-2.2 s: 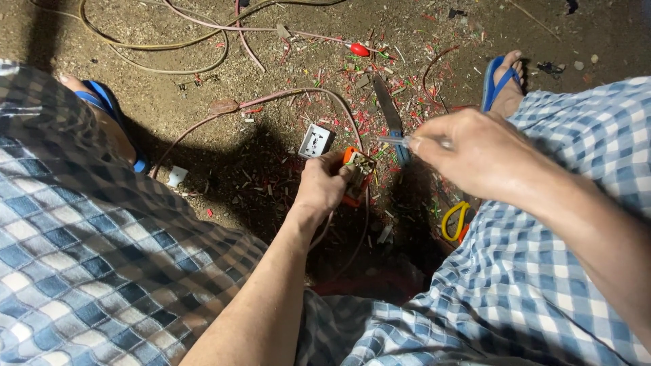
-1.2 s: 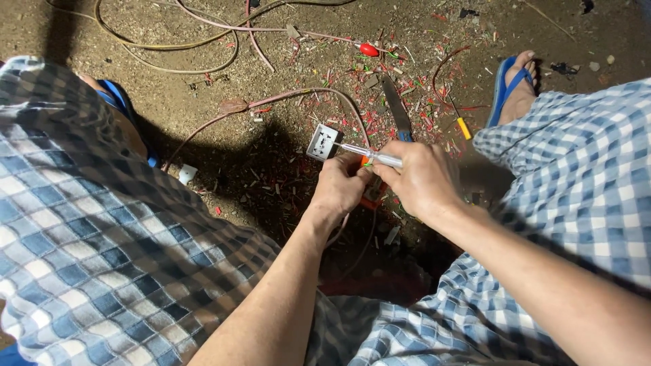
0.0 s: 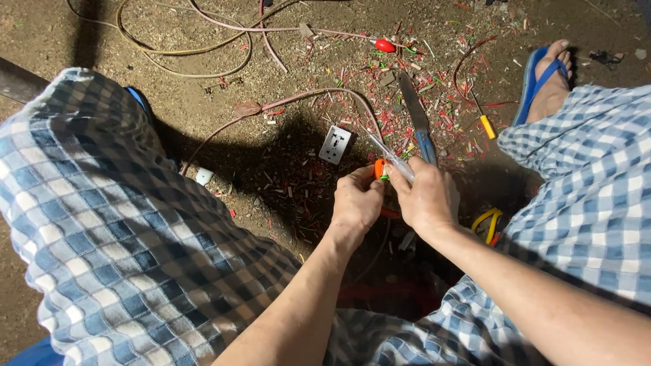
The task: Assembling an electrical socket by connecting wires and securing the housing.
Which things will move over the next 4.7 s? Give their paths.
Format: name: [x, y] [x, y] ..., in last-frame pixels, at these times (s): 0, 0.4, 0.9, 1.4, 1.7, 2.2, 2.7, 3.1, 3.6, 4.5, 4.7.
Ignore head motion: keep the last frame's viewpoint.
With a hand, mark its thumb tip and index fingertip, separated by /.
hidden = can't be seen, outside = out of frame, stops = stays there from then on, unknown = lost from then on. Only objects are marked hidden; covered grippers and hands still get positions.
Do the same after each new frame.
orange socket base with attached cord: [386, 186] [384, 187] [383, 188] [379, 190] [379, 191] [376, 189] [371, 181] [371, 181] [372, 181] [375, 181] [376, 178]
clear tester screwdriver: [390, 156] [387, 157] [384, 157] [384, 156] [381, 157] [373, 158] [376, 155] [376, 157] [375, 157] [381, 151] [381, 146]
left hand: [380, 182]/[375, 170] [384, 185]/[374, 170] [383, 183]/[366, 159] [380, 178]/[373, 171] [379, 178]/[373, 168] [372, 178]/[368, 168] [369, 176]/[366, 165] [369, 178]/[367, 166] [370, 180]/[366, 168] [374, 173]/[370, 162] [372, 168]/[368, 158]
right hand: [394, 168]/[401, 179] [386, 169]/[392, 184] [382, 168]/[390, 187] [377, 170]/[400, 187] [377, 169]/[397, 188] [386, 171]/[390, 182] [385, 170]/[384, 182] [382, 171]/[382, 185] [380, 174]/[382, 189] [386, 165]/[389, 184] [390, 160]/[392, 181]

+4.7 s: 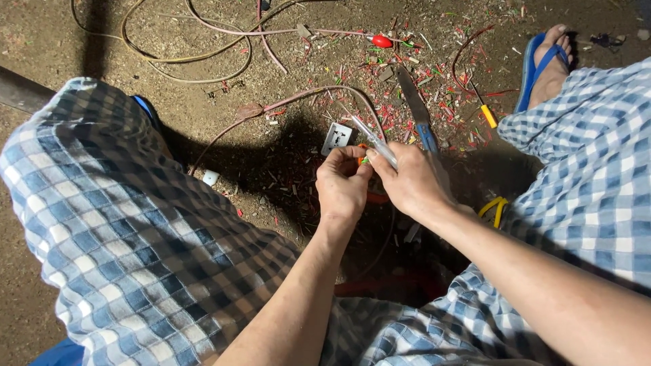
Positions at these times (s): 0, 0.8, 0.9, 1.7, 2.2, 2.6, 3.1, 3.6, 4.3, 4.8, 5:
orange socket base with attached cord: [371, 173] [372, 167] [373, 168] [371, 167] [373, 168] [373, 167] [374, 165] [373, 160] [362, 140] stops
clear tester screwdriver: [373, 140] [381, 133] [378, 133] [371, 146] [375, 149] [379, 147] [383, 145] [385, 138] [393, 120] stops
left hand: [367, 164]/[364, 154] [359, 158]/[362, 138] [359, 157]/[363, 137] [359, 159]/[363, 148] [359, 165]/[365, 150] [361, 166]/[367, 147] [364, 169]/[370, 148] [363, 157]/[369, 137] [341, 132]/[335, 120] [347, 119]/[342, 118] [347, 118]/[342, 118]
right hand: [383, 154]/[386, 175] [384, 154]/[378, 144] [380, 155]/[375, 144] [383, 162]/[383, 164] [384, 164]/[386, 169] [382, 161]/[386, 168] [384, 160]/[385, 165] [383, 149]/[385, 157] [379, 136]/[380, 140] [374, 134]/[379, 138] [373, 135]/[378, 138]

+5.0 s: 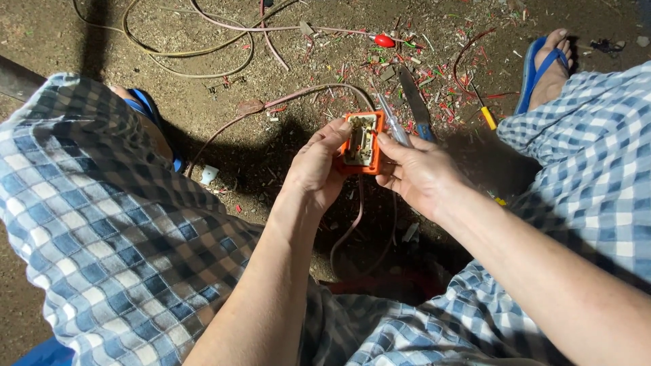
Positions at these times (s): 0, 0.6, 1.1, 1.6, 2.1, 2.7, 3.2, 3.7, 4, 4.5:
orange socket base with attached cord: [363, 142] [362, 141] [365, 139] [365, 142] [362, 150] [358, 155] [360, 158] [453, 107] [428, 118] [344, 166]
clear tester screwdriver: [393, 121] [392, 119] [394, 119] [390, 123] [382, 134] [378, 144] [381, 148] [490, 96] [459, 101] [380, 137]
left hand: [350, 117]/[345, 117] [361, 132]/[345, 118] [354, 137]/[339, 116] [364, 141]/[357, 140] [358, 148]/[351, 152] [352, 159]/[344, 165] [356, 157]/[346, 163] [303, 178]/[307, 182] [321, 184]/[323, 187] [319, 144]/[348, 164]
right hand: [375, 135]/[380, 138] [378, 136]/[384, 133] [383, 140]/[387, 136] [380, 143]/[382, 142] [370, 154]/[373, 149] [359, 159]/[367, 154] [369, 164]/[372, 157] [474, 105]/[467, 107] [451, 113]/[445, 112] [358, 155]/[357, 158]

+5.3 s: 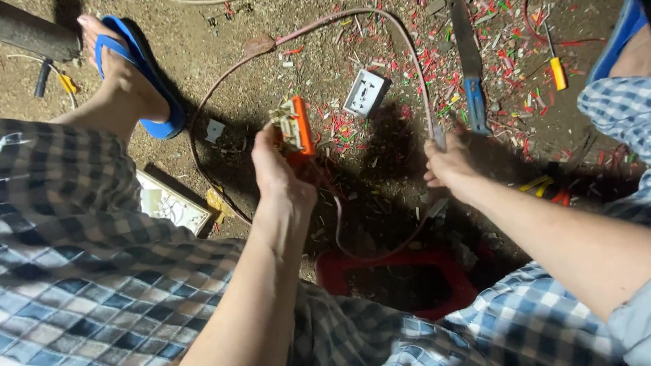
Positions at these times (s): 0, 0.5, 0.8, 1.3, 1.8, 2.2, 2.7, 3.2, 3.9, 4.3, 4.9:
orange socket base with attached cord: [292, 127] [297, 138] [324, 140] [338, 140] [341, 133] [360, 113] [403, 112] [398, 108] [397, 111] [396, 111] [394, 105]
white socket cover: [366, 94] [366, 94] [358, 94] [373, 86] [415, 89] [456, 90] [427, 128] [452, 154] [400, 280] [387, 292] [386, 279]
clear tester screwdriver: [437, 132] [429, 84] [427, 103] [427, 103] [427, 103] [427, 103] [427, 103] hidden hidden hidden hidden
left hand: [266, 121]/[282, 131] [273, 125]/[288, 141] [297, 132]/[318, 137] [310, 130]/[334, 135] [316, 118]/[328, 138] [334, 109]/[355, 113] [370, 108]/[394, 113] [363, 93]/[395, 105] [372, 94]/[388, 100] [372, 90]/[388, 96] [367, 89]/[387, 97]
right hand: [430, 142]/[433, 148] [418, 105]/[423, 101] [376, 115]/[383, 105] [395, 104]/[398, 93] [419, 101]/[434, 96] [486, 52]/[478, 59] [483, 10]/[466, 56] [482, 33]/[470, 62] [432, 93]/[433, 97] [422, 102]/[422, 100] [420, 100]/[419, 93]

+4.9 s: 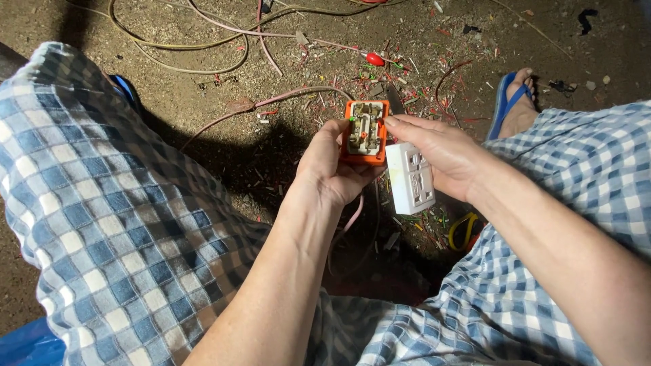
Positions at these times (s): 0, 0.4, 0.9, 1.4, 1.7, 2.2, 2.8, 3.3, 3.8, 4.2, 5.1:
orange socket base with attached cord: [365, 131] [365, 130] [366, 133] [369, 126] [367, 126] [367, 130] [362, 117] [365, 126] [372, 124] [377, 123] [388, 106]
white socket cover: [410, 177] [409, 176] [410, 179] [414, 175] [413, 175] [424, 163] [387, 120] [389, 124] [393, 103] [402, 124] [406, 119]
left hand: [344, 119]/[356, 129] [343, 117]/[352, 129] [345, 120]/[349, 129] [343, 120]/[356, 125] [343, 117]/[357, 125] [344, 119]/[357, 125] [357, 123]/[375, 113] [372, 119]/[387, 120] [373, 112]/[388, 94] [404, 132]/[397, 113] [409, 143]/[386, 105]
right hand: [389, 122]/[385, 122] [387, 122]/[382, 120] [389, 125]/[385, 124] [390, 120]/[386, 120] [391, 121]/[385, 123] [406, 99]/[397, 113] [387, 87]/[383, 82] [401, 85]/[386, 82] [418, 82]/[405, 58] [427, 107]/[418, 95] [437, 101]/[423, 99]

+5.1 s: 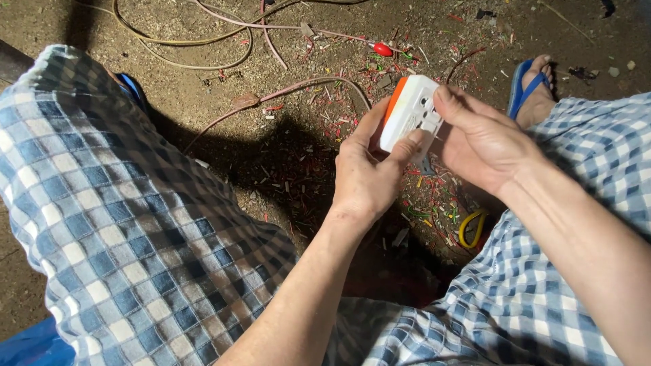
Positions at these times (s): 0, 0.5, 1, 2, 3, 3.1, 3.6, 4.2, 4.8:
orange socket base with attached cord: [394, 103] [400, 103] [393, 111] [413, 117] [429, 133] [429, 135] [427, 159] [384, 101] [362, 124]
white socket cover: [413, 116] [419, 122] [415, 124] [396, 100] [404, 113] [404, 116] [417, 113] [408, 125] [388, 136]
left hand: [416, 143]/[392, 101] [421, 151]/[390, 103] [420, 141]/[395, 110] [375, 108]/[405, 108] [389, 118]/[409, 116] [392, 121]/[414, 124] [412, 121]/[425, 123] [384, 107]/[403, 112] [363, 130]/[393, 135]
right hand: [447, 96]/[432, 94] [449, 81]/[418, 88] [442, 73]/[413, 95] [429, 71]/[399, 70] [421, 76]/[384, 87] [407, 75]/[378, 92] [430, 82]/[392, 70] [426, 92]/[404, 94] [395, 158]/[380, 86]

